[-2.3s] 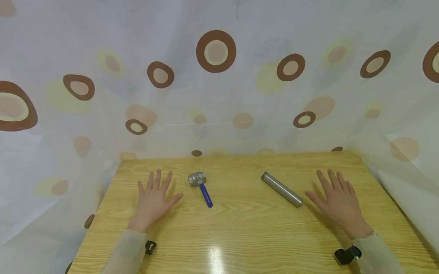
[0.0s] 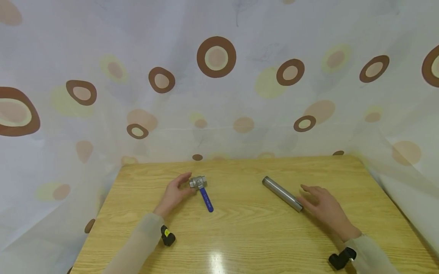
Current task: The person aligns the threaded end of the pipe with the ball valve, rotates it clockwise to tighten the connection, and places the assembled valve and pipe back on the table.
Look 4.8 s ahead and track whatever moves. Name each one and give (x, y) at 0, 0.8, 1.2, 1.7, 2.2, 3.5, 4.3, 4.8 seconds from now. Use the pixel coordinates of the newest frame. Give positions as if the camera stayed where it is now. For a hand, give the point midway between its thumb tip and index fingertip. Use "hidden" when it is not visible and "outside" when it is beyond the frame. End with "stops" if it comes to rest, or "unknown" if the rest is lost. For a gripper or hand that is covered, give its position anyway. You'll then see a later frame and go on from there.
steel ball valve with blue handle: (200, 184) (200, 184) (200, 184) (199, 184) (199, 182) (210, 189) (213, 194) (213, 194)
left hand: (200, 179) (202, 181) (203, 181) (203, 181) (202, 180) (214, 184) (217, 188) (216, 189)
right hand: (301, 190) (300, 191) (299, 193) (300, 194) (299, 194) (294, 196) (291, 196) (293, 193)

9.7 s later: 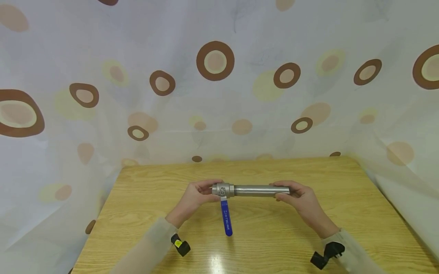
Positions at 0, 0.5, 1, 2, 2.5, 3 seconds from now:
threaded steel pipe: (261, 191) (260, 190) (260, 188) (256, 186) stops

